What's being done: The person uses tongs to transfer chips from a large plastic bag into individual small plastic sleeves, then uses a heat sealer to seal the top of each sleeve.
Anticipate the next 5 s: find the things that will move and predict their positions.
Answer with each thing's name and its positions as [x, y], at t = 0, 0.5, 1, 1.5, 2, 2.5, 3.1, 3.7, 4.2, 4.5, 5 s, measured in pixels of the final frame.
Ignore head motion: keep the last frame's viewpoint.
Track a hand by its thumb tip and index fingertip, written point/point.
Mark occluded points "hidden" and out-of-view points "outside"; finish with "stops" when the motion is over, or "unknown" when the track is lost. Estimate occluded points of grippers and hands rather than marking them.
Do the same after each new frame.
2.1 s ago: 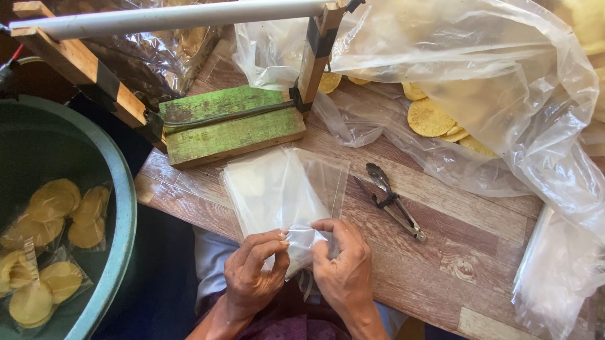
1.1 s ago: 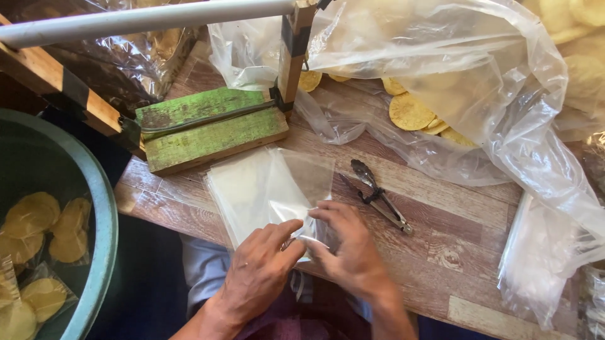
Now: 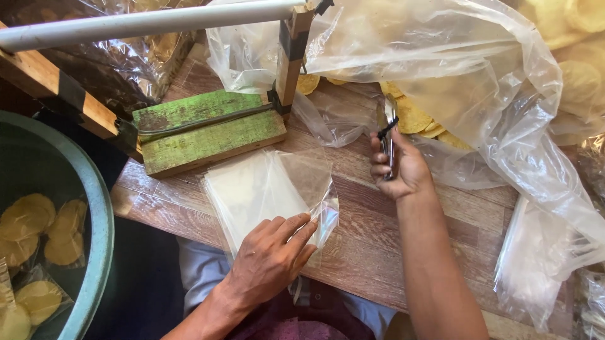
metal tongs with black band: [388, 134] [396, 123] [385, 132] [376, 216] [375, 293] [366, 286] [348, 279] [354, 247] [327, 258] [327, 253] [315, 252]
small clear plastic sleeve: [304, 203] [301, 202] [300, 201] [300, 200] [305, 200] [315, 193] [326, 190] [353, 198] [319, 214] [317, 213] [300, 213]
round yellow chip: [393, 88] [393, 88] [386, 89] [355, 151] [350, 235] [340, 232] [327, 224] [351, 184] [312, 197] [308, 194] [291, 194]
left hand: [315, 243]/[314, 223] [312, 244]/[311, 224] [311, 242]/[312, 222] [316, 241]/[314, 210] [324, 248]/[329, 204] [330, 265]/[335, 214] [337, 255]/[340, 228] [354, 298]/[352, 290] [297, 185]/[299, 163] [303, 209]/[312, 188] [287, 190]/[283, 157]
right hand: [392, 130]/[376, 136] [402, 111]/[404, 114] [391, 124]/[384, 126] [382, 218]/[366, 215] [375, 307]/[389, 290] [366, 303]/[375, 279] [349, 296]/[348, 277] [358, 257]/[350, 263] [335, 270]/[323, 258] [332, 265]/[320, 257] [321, 261]/[313, 246]

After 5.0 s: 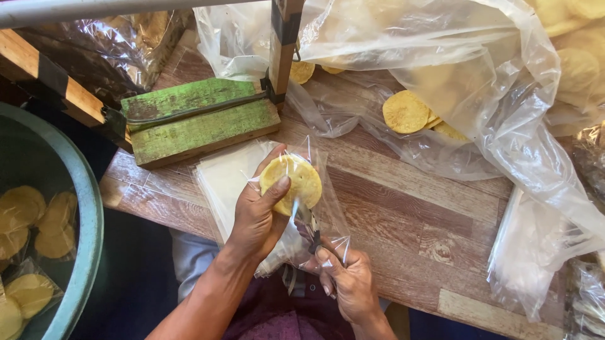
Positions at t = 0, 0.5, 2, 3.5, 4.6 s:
metal tongs with black band: [315, 243] [421, 205] [412, 143] [386, 260] [363, 271]
small clear plastic sleeve: [301, 203] [279, 189] [281, 206] [279, 183] [273, 191]
round yellow chip: [291, 184] [260, 172] [265, 192] [254, 168] [248, 174]
round yellow chip: [406, 111] [406, 111] [388, 102] [348, 220] [319, 236]
left hand: [288, 180]/[283, 147] [246, 161]/[242, 153] [248, 179]/[252, 166] [223, 160]/[245, 147] [213, 167]/[226, 151]
right hand: [321, 251]/[313, 237] [429, 220]/[420, 209] [412, 133]/[411, 144] [399, 272]/[382, 253] [372, 284]/[359, 264]

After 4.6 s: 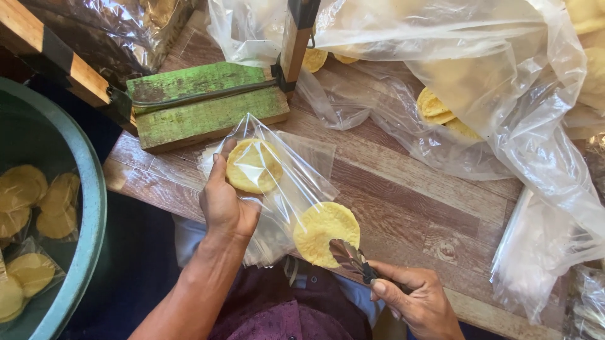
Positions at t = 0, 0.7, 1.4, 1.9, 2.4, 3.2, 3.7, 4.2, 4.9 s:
metal tongs with black band: [367, 270] [343, 242] [329, 233] [392, 204] [365, 109] [372, 133] [423, 145] [368, 84] [364, 104]
small clear plastic sleeve: [279, 184] [304, 197] [302, 196] [270, 183] [274, 187] [274, 189] [270, 187] [274, 191] [274, 191]
round yellow chip: [254, 166] [286, 178] [277, 176] [239, 166] [244, 173] [246, 172] [243, 169] [248, 174] [248, 175]
round yellow chip: [326, 234] [310, 203] [298, 191] [258, 179] [262, 188] [264, 188] [260, 186] [265, 189] [265, 189]
curled yellow chip: hidden hidden hidden hidden hidden [346, 76] [374, 96] stops
left hand: [219, 157]/[233, 142] [260, 169]/[273, 155] [292, 188]/[291, 166] [247, 169]/[239, 154] [248, 176]/[240, 160] [244, 175]/[241, 159] [240, 172]/[239, 157] [244, 176]/[244, 160] [242, 174]/[245, 159]
right hand: [376, 284]/[363, 262] [353, 252]/[343, 237] [336, 243]/[328, 230] [394, 224]/[393, 202] [372, 102]/[364, 116] [378, 128]/[364, 135] [417, 155]/[428, 151] [364, 97]/[378, 79] [367, 120]/[377, 105]

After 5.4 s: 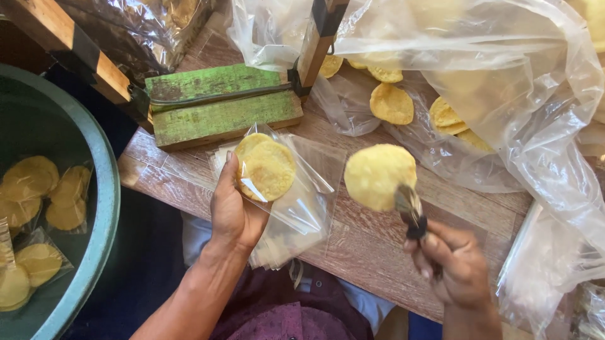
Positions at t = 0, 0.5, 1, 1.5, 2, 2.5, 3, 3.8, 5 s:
metal tongs with black band: [415, 222] [399, 271] [373, 261] [367, 254] [357, 227] [358, 220] [398, 174] [392, 176] [392, 176]
small clear plastic sleeve: [284, 181] [287, 184] [290, 186] [295, 186] [307, 195] [298, 186] [294, 191] [296, 207] [289, 207]
round yellow chip: [258, 158] [262, 158] [264, 163] [274, 172] [286, 173] [266, 167] [276, 176] [291, 194] [283, 204]
round yellow chip: [268, 171] [273, 170] [275, 176] [284, 184] [298, 185] [280, 175] [280, 177] [295, 198] [292, 207]
round yellow chip: [380, 177] [347, 228] [325, 230] [326, 227] [313, 201] [298, 186] [295, 191] [301, 206] [286, 222]
left hand: [230, 155]/[252, 143] [232, 154]/[261, 144] [237, 155]/[260, 144] [250, 157]/[266, 151] [271, 166]/[283, 161] [275, 172]/[277, 158] [268, 170]/[282, 165] [284, 183]/[311, 177] [248, 186]/[249, 188]
right hand: [428, 243]/[414, 220] [405, 285]/[403, 255] [410, 267]/[394, 250] [397, 262]/[377, 244] [374, 242]/[359, 218] [384, 223]/[363, 202] [396, 187]/[409, 163] [325, 200]/[324, 193] [351, 186]/[350, 183]

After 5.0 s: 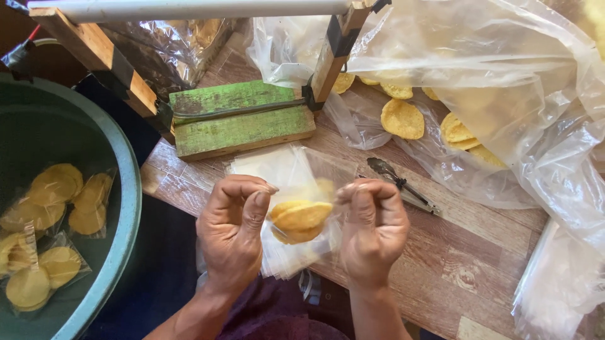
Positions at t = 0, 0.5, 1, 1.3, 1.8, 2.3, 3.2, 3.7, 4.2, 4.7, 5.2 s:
small clear plastic sleeve: [301, 215] [299, 210] [303, 203] [299, 198] [292, 186] [283, 174] [255, 126] [248, 102] [246, 88] [246, 82] [243, 81]
round yellow chip: [295, 212] [291, 206] [297, 198] [291, 195] [284, 184] [275, 170] [248, 132] [242, 108] [239, 95] [239, 90] [236, 88]
round yellow chip: [303, 215] [300, 212] [305, 205] [299, 199] [294, 190] [284, 176] [257, 125] [250, 101] [247, 85] [246, 79] [243, 77]
round yellow chip: [298, 229] [295, 224] [298, 221] [294, 214] [292, 201] [283, 188] [256, 160] [249, 133] [249, 121] stops
left hand: [263, 194]/[263, 196] [260, 186]/[262, 187] [264, 173]/[250, 168] [265, 175]/[274, 166] [260, 176]/[260, 150] [248, 156]/[253, 152] [203, 87]/[210, 94] [190, 64]/[198, 74] [180, 49]/[190, 61] [178, 40]/[186, 49] [173, 38]/[184, 47]
right hand: [361, 196]/[360, 193] [355, 202]/[356, 199] [357, 180]/[379, 173] [354, 176]/[345, 175] [325, 178]/[332, 152] [320, 160]/[320, 145] [304, 91]/[296, 94] [299, 64]/[295, 67] [298, 42]/[293, 45] [298, 33]/[295, 38] [296, 31]/[294, 34]

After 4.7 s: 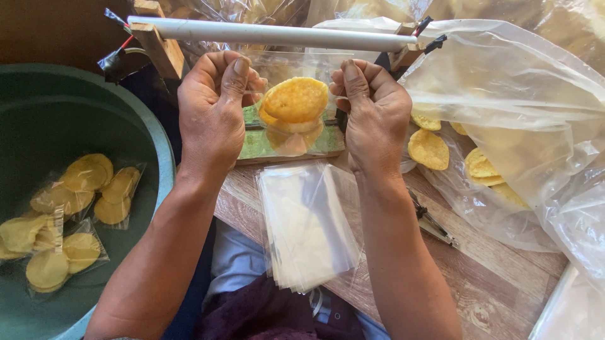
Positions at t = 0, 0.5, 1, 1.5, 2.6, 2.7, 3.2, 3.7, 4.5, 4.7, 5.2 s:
small clear plastic sleeve: [295, 102] [292, 100] [293, 98] [293, 97] [300, 124] [305, 137] [302, 203] [331, 257] [347, 244] [347, 248] [343, 251]
round yellow chip: [287, 108] [286, 106] [286, 104] [286, 103] [294, 127] [299, 138] [285, 205] [325, 251] [335, 238] [337, 245] [336, 250]
round yellow chip: [296, 99] [293, 97] [294, 95] [294, 95] [302, 124] [307, 136] [306, 208] [332, 258] [348, 241] [350, 247] [346, 248]
round yellow chip: [292, 135] [291, 134] [291, 133] [291, 132] [298, 151] [302, 163] [310, 213] [319, 271] [332, 273] [336, 280] [331, 284]
left hand: [243, 60]/[248, 68] [240, 58]/[246, 66] [239, 55]/[245, 61] [239, 55]/[243, 59] [248, 89]/[245, 85] [261, 107]/[252, 86] [312, 197]/[300, 199] [326, 241]/[316, 246] [346, 244]/[347, 211] [348, 253]/[346, 216] [337, 245]/[341, 229]
right hand: [349, 63]/[344, 67] [348, 61]/[344, 64] [349, 61]/[344, 64] [347, 59]/[344, 60] [357, 98]/[356, 93] [363, 113]/[363, 108] [351, 212]/[360, 177] [374, 250]/[371, 245] [363, 257]/[350, 220] [371, 253]/[351, 233] [369, 251]/[349, 240]

